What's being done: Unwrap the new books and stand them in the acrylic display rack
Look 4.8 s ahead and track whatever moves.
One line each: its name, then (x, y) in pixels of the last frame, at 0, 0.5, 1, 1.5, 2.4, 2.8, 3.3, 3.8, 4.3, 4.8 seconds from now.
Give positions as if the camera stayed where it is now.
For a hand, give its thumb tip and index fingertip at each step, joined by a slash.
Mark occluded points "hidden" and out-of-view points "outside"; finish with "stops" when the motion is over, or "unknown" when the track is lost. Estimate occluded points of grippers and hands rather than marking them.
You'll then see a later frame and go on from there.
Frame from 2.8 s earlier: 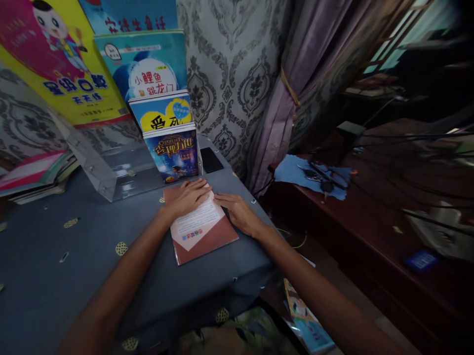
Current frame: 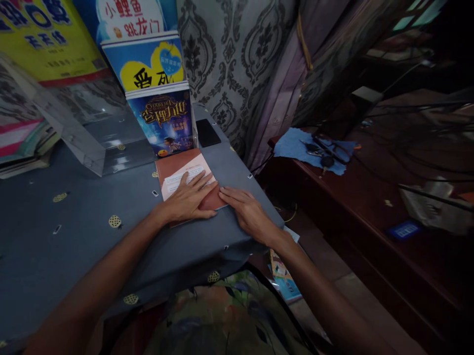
reddish-brown children's picture book: (189, 185) (189, 185) (189, 185) (189, 185) (189, 185) (189, 185) (189, 185) (189, 185) (201, 195) (173, 169)
left hand: (217, 214)/(219, 183) (217, 214)/(218, 184) (208, 224)/(222, 204) (187, 238)/(194, 219) (183, 239)/(186, 222) (181, 235)/(185, 223) (159, 198)/(185, 193) (164, 194)/(184, 185) (171, 206)/(179, 212) (131, 162)/(145, 163)
right hand: (235, 207)/(213, 194) (238, 213)/(218, 204) (238, 211)/(218, 204) (238, 211)/(219, 204) (220, 228)/(208, 211) (224, 224)/(211, 212) (223, 215)/(210, 206) (225, 219)/(212, 205) (246, 206)/(238, 193) (212, 180)/(205, 183)

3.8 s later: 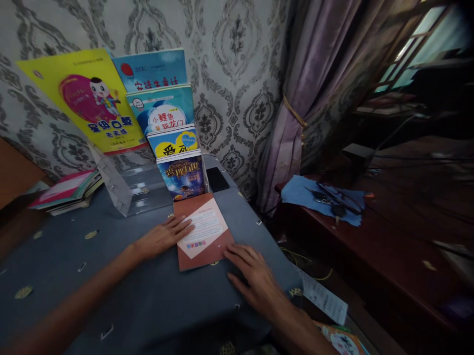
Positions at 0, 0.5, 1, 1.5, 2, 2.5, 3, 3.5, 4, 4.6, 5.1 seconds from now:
reddish-brown children's picture book: (203, 231) (208, 244) (186, 222) (193, 237) (194, 231) stops
left hand: (176, 237)/(195, 229) (181, 253)/(188, 258) (156, 214)/(165, 212) (176, 229)/(173, 220) (172, 225)/(176, 216) (173, 225)/(173, 218) (177, 212)/(179, 205) (177, 212)/(180, 204) (178, 212)/(180, 205) (193, 206)/(201, 202) (204, 206)/(208, 199)
right hand: (233, 270)/(219, 253) (250, 257)/(243, 243) (217, 230)/(212, 232) (209, 229)/(216, 234) (209, 222)/(212, 217) (212, 220)/(213, 216) (185, 215)/(175, 208) (189, 210)/(186, 202) (203, 202)/(196, 201) (206, 201)/(198, 199) (211, 210)/(202, 207)

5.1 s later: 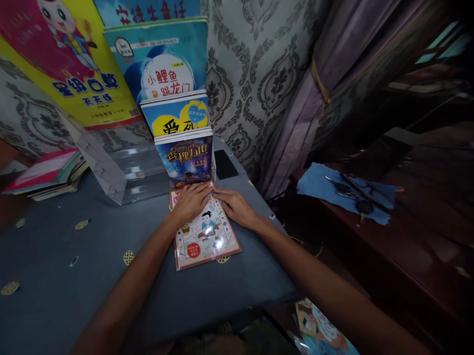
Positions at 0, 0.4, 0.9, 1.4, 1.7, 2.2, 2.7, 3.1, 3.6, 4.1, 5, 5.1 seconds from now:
reddish-brown children's picture book: (203, 226) (203, 226) (203, 226) (203, 226) (203, 226) (203, 226) (203, 226) (203, 226) (203, 226) (203, 226) (168, 254) (165, 253)
left hand: (210, 196)/(214, 188) (211, 196)/(213, 188) (215, 203)/(214, 187) (212, 210)/(221, 202) (213, 211)/(221, 203) (216, 225)/(225, 217) (218, 241)/(228, 233) (222, 253)/(231, 243) (220, 274)/(228, 256) (182, 281)/(191, 264) (154, 232)/(158, 232) (152, 229)/(155, 231)
right hand: (218, 201)/(207, 197) (220, 204)/(209, 199) (223, 216)/(214, 208) (223, 217)/(213, 209) (226, 224)/(215, 216) (232, 233)/(219, 224) (240, 251)/(225, 240) (241, 257)/(226, 247) (245, 264)/(229, 252) (245, 266)/(230, 252) (194, 273)/(184, 263) (188, 272)/(177, 263)

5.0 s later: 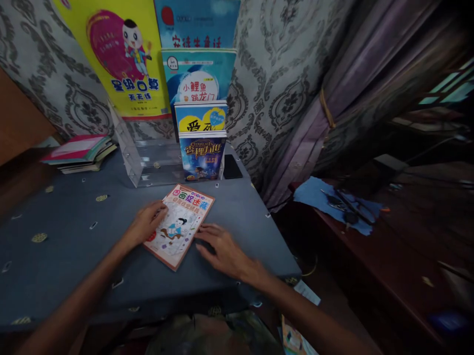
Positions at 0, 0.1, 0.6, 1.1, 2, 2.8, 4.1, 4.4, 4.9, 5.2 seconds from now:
reddish-brown children's picture book: (179, 226) (177, 225) (173, 222) (179, 216) (178, 217) (184, 218) (187, 214) (186, 214) stops
left hand: (167, 209)/(169, 212) (166, 206)/(166, 211) (203, 213)/(199, 207) (205, 208)/(200, 211) (205, 211)/(202, 210) (174, 208)/(171, 202) (197, 243)/(201, 235) (199, 245)/(201, 235) (195, 232)/(202, 221) (193, 214)/(195, 202)
right hand: (197, 246)/(190, 237) (192, 244)/(184, 237) (216, 186)/(210, 189) (221, 184)/(214, 185) (216, 189)/(211, 192) (201, 196)/(197, 195) (200, 224)/(197, 210) (201, 247)/(197, 213) stops

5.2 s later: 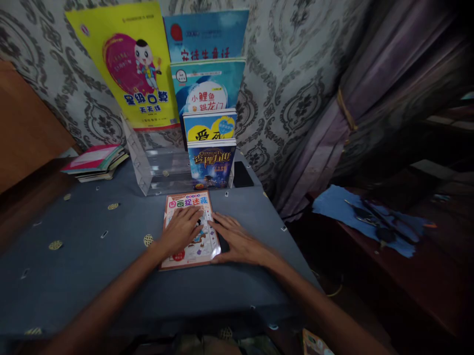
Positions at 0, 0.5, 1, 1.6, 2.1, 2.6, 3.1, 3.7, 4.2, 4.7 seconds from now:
reddish-brown children's picture book: (190, 229) (190, 229) (188, 231) (183, 231) (167, 227) (169, 206) (179, 198) (181, 192) stops
left hand: (201, 225)/(203, 212) (181, 208)/(183, 201) (169, 202)/(168, 190) (178, 204)/(176, 196) (166, 197)/(169, 185) (174, 206)/(180, 200) (181, 211)/(183, 196) (183, 212)/(185, 199) stops
right hand: (209, 263)/(205, 221) (196, 214)/(200, 197) (196, 208)/(199, 195) (200, 207)/(205, 191) (197, 211)/(198, 218) (204, 202)/(198, 202) (201, 206)/(198, 206) (201, 212)/(198, 210) stops

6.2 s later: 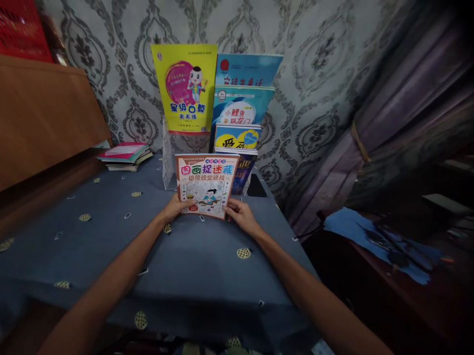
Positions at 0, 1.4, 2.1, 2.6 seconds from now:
left hand: (198, 201)/(198, 192) (190, 199)/(193, 190) (189, 201)/(188, 194) (190, 203)/(195, 193)

